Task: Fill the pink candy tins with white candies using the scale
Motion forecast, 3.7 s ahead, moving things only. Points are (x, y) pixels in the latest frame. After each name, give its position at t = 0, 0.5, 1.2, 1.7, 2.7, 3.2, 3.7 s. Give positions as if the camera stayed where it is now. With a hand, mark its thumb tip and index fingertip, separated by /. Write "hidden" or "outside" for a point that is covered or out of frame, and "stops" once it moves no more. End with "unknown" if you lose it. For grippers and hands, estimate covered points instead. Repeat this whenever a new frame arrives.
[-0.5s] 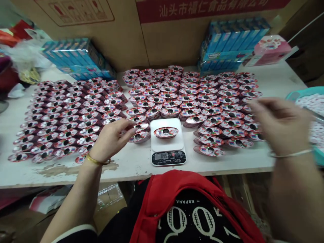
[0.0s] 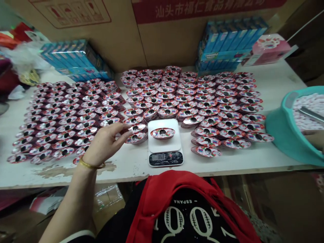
pink candy pouch: (163, 133) (163, 133) (163, 133) (163, 133) (163, 133) (142, 98) (123, 85)
handful of white candies: hidden (282, 120) (230, 129) (195, 134) (171, 154) (176, 160) hidden
left hand: (132, 132)/(132, 129) (131, 137)/(132, 134) (135, 149)/(137, 144) (137, 146)/(139, 143) (162, 140)/(161, 138) (139, 102)/(143, 92) (125, 87)/(124, 81)

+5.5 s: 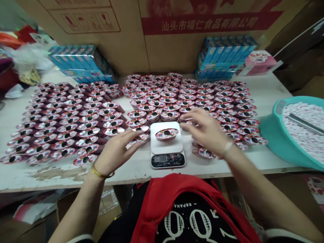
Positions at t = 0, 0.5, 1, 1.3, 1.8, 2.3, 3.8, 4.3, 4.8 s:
handful of white candies: hidden hidden (284, 123) (174, 131) (168, 127) (186, 131) (165, 130) hidden hidden
left hand: (143, 143)/(143, 134) (132, 139)/(131, 131) (135, 140)/(134, 133) (139, 145)/(139, 136) (134, 148)/(135, 138) (132, 146)/(132, 138) (134, 147)/(134, 138) (136, 146)/(136, 138) (138, 145)/(139, 136)
right hand: (187, 122)/(185, 120) (269, 128)/(284, 134) (264, 112)/(267, 115) (174, 131)/(172, 133) (167, 127)/(167, 129) (183, 128)/(182, 128) (164, 127)/(166, 127) unknown

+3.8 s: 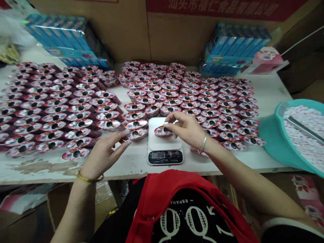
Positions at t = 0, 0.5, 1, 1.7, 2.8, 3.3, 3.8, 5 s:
pink candy pouch: (164, 131) (164, 131) (164, 131) (164, 131) (168, 124) (120, 83) hidden hidden
pink candy pouch: hidden hidden hidden hidden hidden hidden (104, 101) (165, 131)
left hand: (131, 143)/(131, 133) (133, 142)/(133, 133) (136, 141)/(136, 131) (136, 146)/(136, 138) (166, 126)/(167, 116) (120, 85)/(120, 79) (111, 98)/(108, 94) (156, 126)/(154, 114)

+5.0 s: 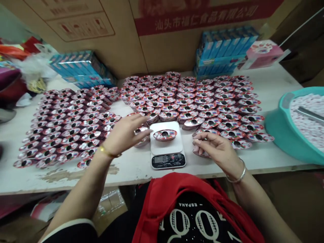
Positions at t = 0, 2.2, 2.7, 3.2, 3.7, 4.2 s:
handful of white candies: hidden hidden (180, 126) (166, 129) (167, 130) (174, 129)
left hand: (152, 132)/(151, 121) (149, 145)/(151, 131) (141, 163)/(141, 155) (142, 164)/(143, 157) stops
right hand: (195, 141)/(194, 139) (279, 112)/(270, 119) (177, 127)/(178, 125) (165, 131)/(164, 133) (164, 133)/(165, 134) (171, 127)/(171, 128)

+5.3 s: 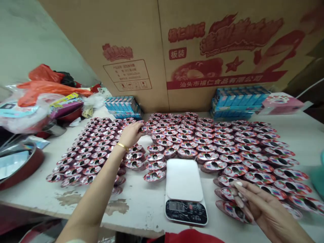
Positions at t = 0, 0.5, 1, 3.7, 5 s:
pink candy pouch: (144, 130) (148, 136) stops
pink candy pouch: hidden (135, 122) (143, 127) (185, 175) (185, 175)
handful of white candies: (238, 194) (221, 193) (206, 192) hidden hidden
left hand: (144, 132)/(145, 126) (140, 124)/(140, 120) (148, 133)/(145, 126) (155, 188)/(156, 180) (157, 192)/(158, 185)

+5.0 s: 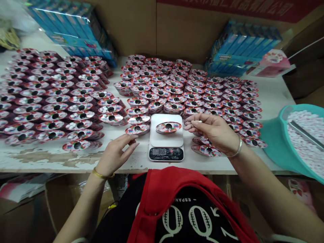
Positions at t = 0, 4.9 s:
left hand: (138, 144)/(139, 138) (143, 148)/(145, 142)

